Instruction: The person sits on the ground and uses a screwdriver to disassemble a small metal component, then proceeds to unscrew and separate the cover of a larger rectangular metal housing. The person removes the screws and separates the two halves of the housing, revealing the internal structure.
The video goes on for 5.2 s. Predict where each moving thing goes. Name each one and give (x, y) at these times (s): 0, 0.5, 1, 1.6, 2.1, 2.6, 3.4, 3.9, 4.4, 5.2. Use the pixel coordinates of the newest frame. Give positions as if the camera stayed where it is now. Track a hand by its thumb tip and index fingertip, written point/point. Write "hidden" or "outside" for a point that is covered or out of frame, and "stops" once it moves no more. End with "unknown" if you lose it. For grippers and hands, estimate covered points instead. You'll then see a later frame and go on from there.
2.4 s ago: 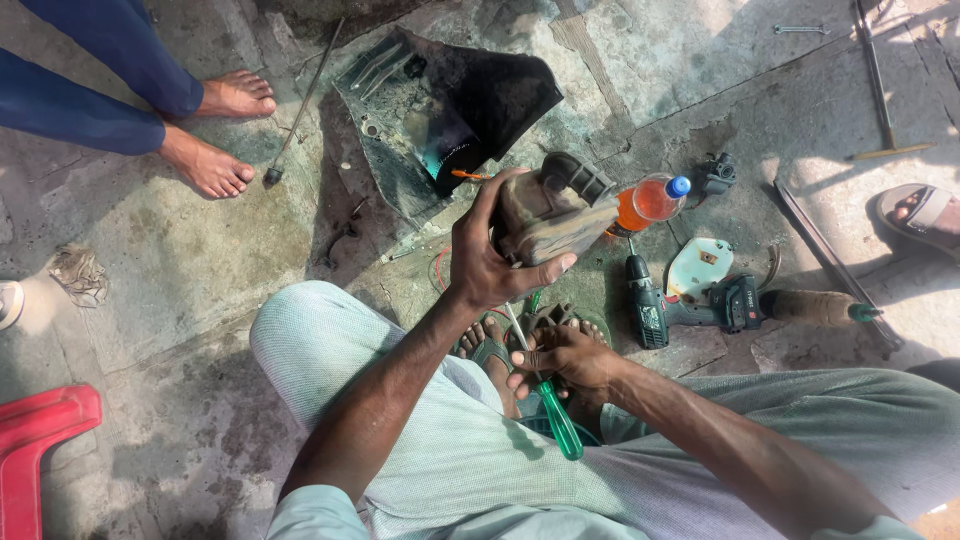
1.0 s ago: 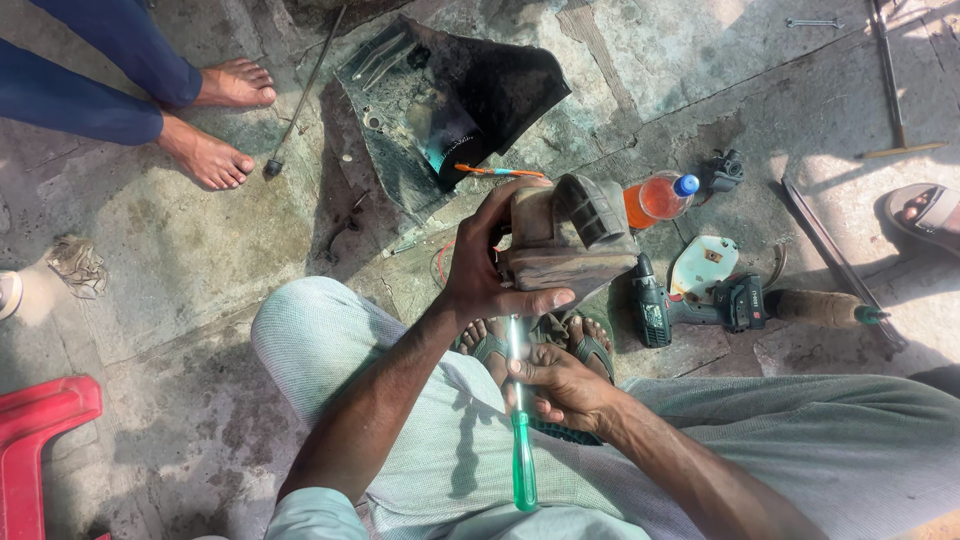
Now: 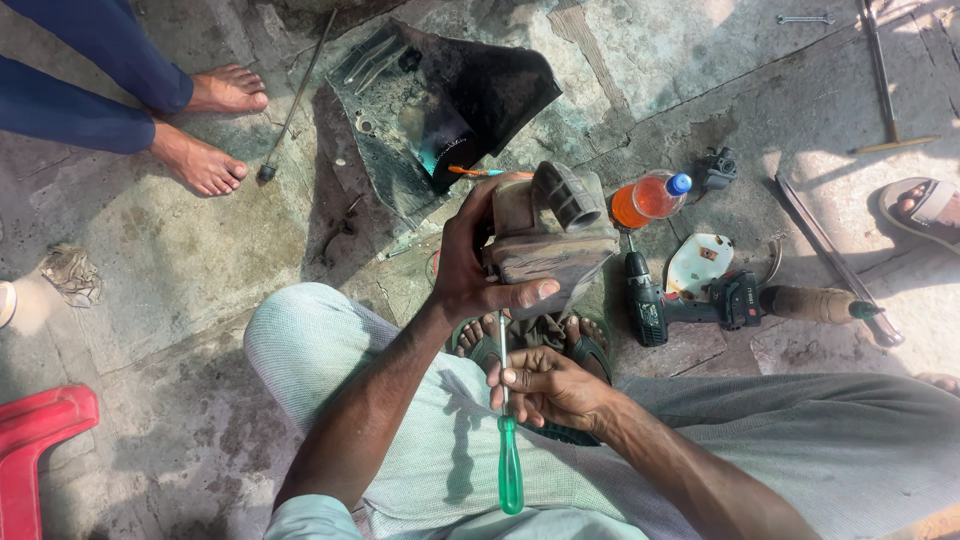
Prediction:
dusty gray rectangular housing with black elbow pipe: (550, 240) (552, 241) (541, 238) (543, 240) (541, 237) (526, 220) (498, 216) (508, 242) (497, 239) (506, 188)
large green-handled screwdriver: (506, 411) (518, 413) (516, 409) (516, 410) (522, 403) (518, 402) (531, 324) (544, 233) (566, 242) (555, 296)
left hand: (545, 289)/(530, 181) (546, 288)/(528, 180) (543, 276)/(518, 176) (539, 275)/(515, 174) (538, 273)/(510, 171) (532, 248)/(495, 163) (509, 199)/(457, 168) (528, 230)/(471, 170) (528, 227)/(476, 166) (494, 203)/(433, 150)
right hand: (504, 372)/(499, 379) (501, 370)/(501, 381) (509, 364)/(496, 372) (505, 364)/(498, 377) (505, 363)/(507, 377) (508, 357)/(497, 375) (505, 325)/(495, 303) (511, 241)/(496, 214) (540, 249)/(542, 228) (597, 269)/(539, 262)

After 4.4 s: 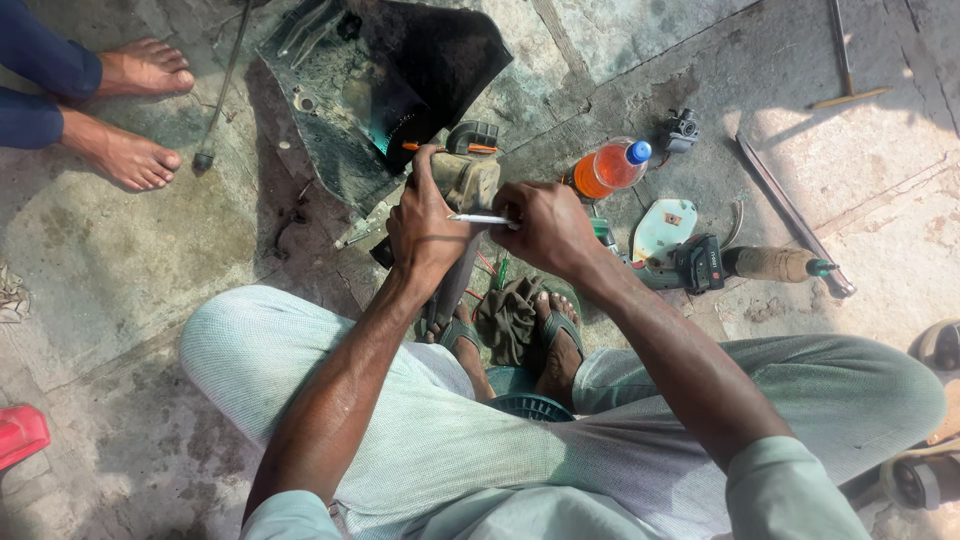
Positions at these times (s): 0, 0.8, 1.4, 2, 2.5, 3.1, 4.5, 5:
dusty gray rectangular housing with black elbow pipe: (458, 225) (458, 173) (493, 211) (467, 164) (481, 165) (490, 162) (500, 135) (496, 135)
large green-handled screwdriver: (528, 224) (524, 278) (584, 203) (504, 292) (482, 308) (488, 302) (511, 307) (507, 312)
left hand: (488, 210)/(429, 151) (446, 190)/(378, 137) (448, 295)/(428, 190) (453, 237)/(408, 168) (466, 231)/(419, 165) (471, 234)/(425, 161) (479, 224)/(418, 154) (478, 221)/(413, 153)
right hand: (502, 232)/(502, 211) (563, 247)/(506, 244) (542, 220)/(539, 149) (498, 309)/(492, 300) (486, 323)/(475, 299) (497, 316)/(480, 296) (534, 325)/(521, 312) (532, 320)/(498, 320)

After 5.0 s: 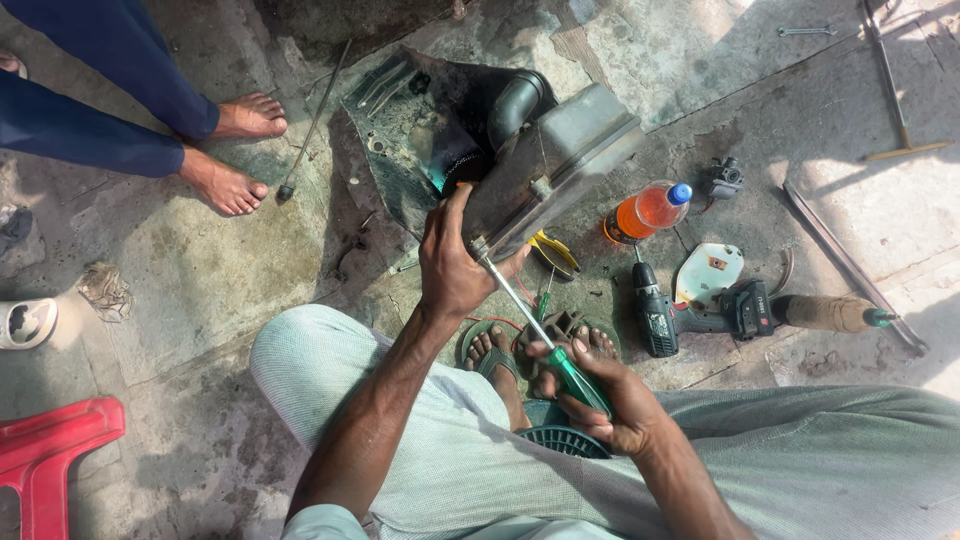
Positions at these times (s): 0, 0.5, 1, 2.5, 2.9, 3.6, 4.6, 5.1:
dusty gray rectangular housing with black elbow pipe: (549, 170) (556, 176) (552, 167) (547, 165) (558, 170) (569, 180) (583, 215) (591, 223)
large green-handled screwdriver: (547, 341) (548, 348) (549, 343) (557, 334) (560, 329) (548, 346) (545, 365) (549, 371)
left hand: (525, 250)/(469, 182) (528, 251)/(471, 183) (527, 249)/(465, 183) (524, 252)/(461, 186) (528, 252)/(468, 185) (537, 257)/(488, 185) (539, 275)/(511, 203) (546, 285)/(521, 210)
right hand: (572, 351)/(538, 348) (570, 350)/(535, 354) (573, 359)/(537, 368) (566, 361)/(559, 340) (568, 358)/(575, 333) (567, 350)/(538, 363) (542, 347)/(523, 352) (545, 350)/(533, 355)

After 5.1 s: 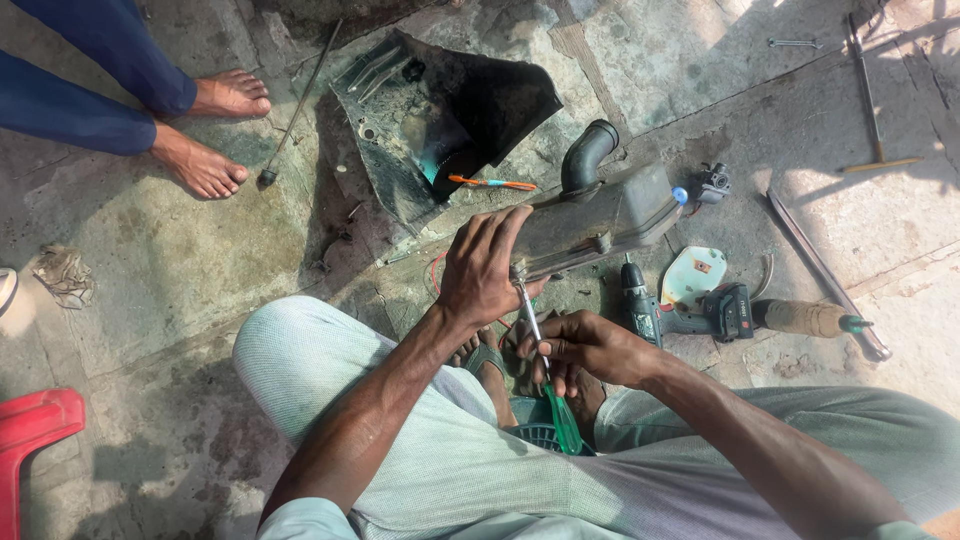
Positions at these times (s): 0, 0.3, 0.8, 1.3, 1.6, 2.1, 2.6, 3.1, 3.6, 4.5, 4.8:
dusty gray rectangular housing with black elbow pipe: (591, 222) (591, 222) (586, 228) (577, 222) (577, 222) (581, 230) (574, 221) (566, 216) (545, 202) (519, 204) (536, 221)
large green-handled screwdriver: (546, 368) (543, 364) (531, 368) (527, 362) (532, 362) (529, 363) (530, 363) (544, 353) (553, 301) (579, 284) (554, 271)
left hand: (543, 282)/(523, 207) (543, 286)/(524, 207) (538, 286)/(520, 208) (531, 285)/(514, 205) (532, 283)/(511, 205) (529, 290)/(515, 210) (530, 285)/(509, 206) (522, 279)/(505, 202) (512, 264)/(484, 197) (512, 257)/(469, 220) (530, 283)/(480, 199)
right hand: (543, 347)/(530, 351) (526, 346)/(537, 346) (530, 345)/(522, 349) (522, 348)/(522, 355) (524, 339)/(523, 347) (527, 342)/(517, 346) (522, 342)/(517, 352) (521, 337)/(536, 345) (514, 279)/(528, 285) (577, 252)/(557, 254) (527, 253)/(540, 240)

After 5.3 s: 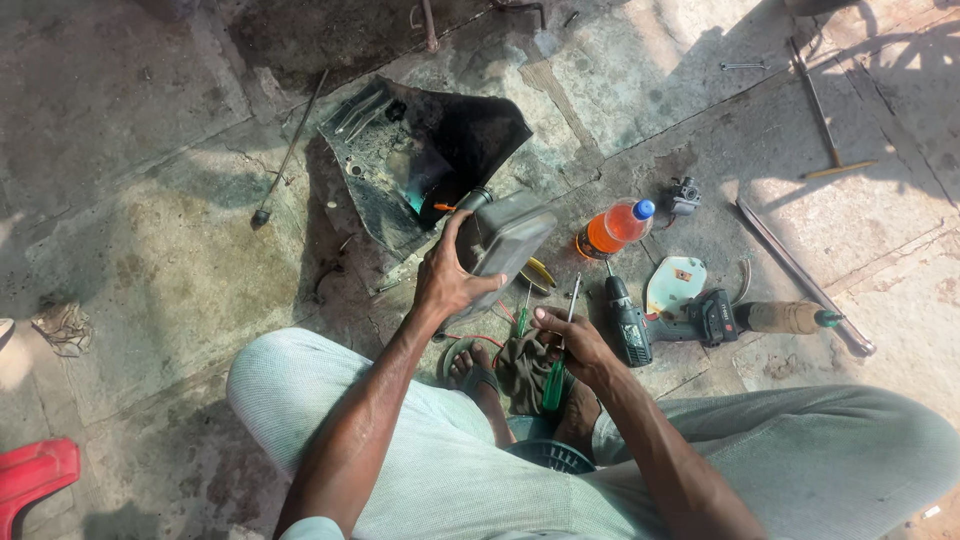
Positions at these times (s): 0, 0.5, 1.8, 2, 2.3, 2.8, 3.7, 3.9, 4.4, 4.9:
dusty gray rectangular housing with black elbow pipe: (498, 252) (491, 235) (500, 216) (505, 219) (509, 224) (522, 230) stops
large green-handled screwdriver: (564, 342) (561, 328) (530, 332) (546, 322) (535, 342) (541, 356) (559, 353) (542, 352) (545, 351) (551, 354)
left hand: (505, 285)/(467, 208) (502, 265)/(453, 202) (501, 263)/(449, 198) (504, 264)/(452, 200) (510, 267)/(459, 198) (522, 276)/(468, 203) (521, 283)/(474, 209) (521, 277)/(472, 205) (518, 282)/(473, 209) (514, 275)/(463, 206)
right hand: (535, 312)/(532, 309) (551, 364)/(562, 320) (533, 355)/(535, 327) (552, 349)/(555, 316) (562, 353)/(526, 359) (561, 360)/(528, 370) (593, 364)/(568, 350) (566, 360)/(530, 367) (562, 357)/(547, 375) (578, 354)/(554, 353)

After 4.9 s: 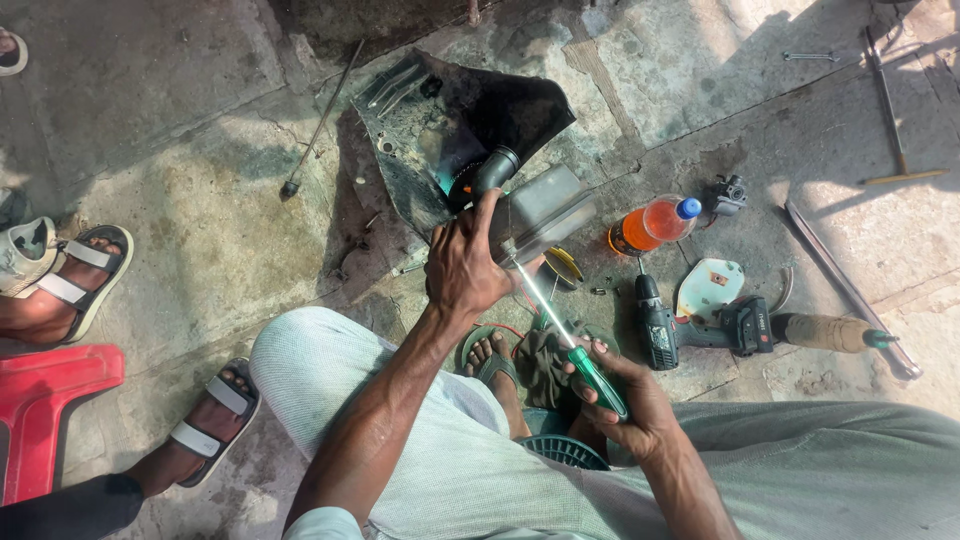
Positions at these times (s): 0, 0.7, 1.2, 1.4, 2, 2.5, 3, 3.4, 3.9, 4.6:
large green-handled screwdriver: (570, 342) (564, 336) (558, 334) (569, 321) (568, 323) (565, 330) (565, 332) (574, 328) (573, 331) (570, 341)
right hand: (598, 344)/(573, 341) (578, 345)/(564, 344) (574, 343)/(557, 345) (571, 344)/(594, 321) (573, 351)/(587, 324) (562, 366)/(575, 331) (568, 357)/(582, 329) (572, 361)/(563, 355) (573, 357)/(567, 332) (615, 344)/(577, 336)

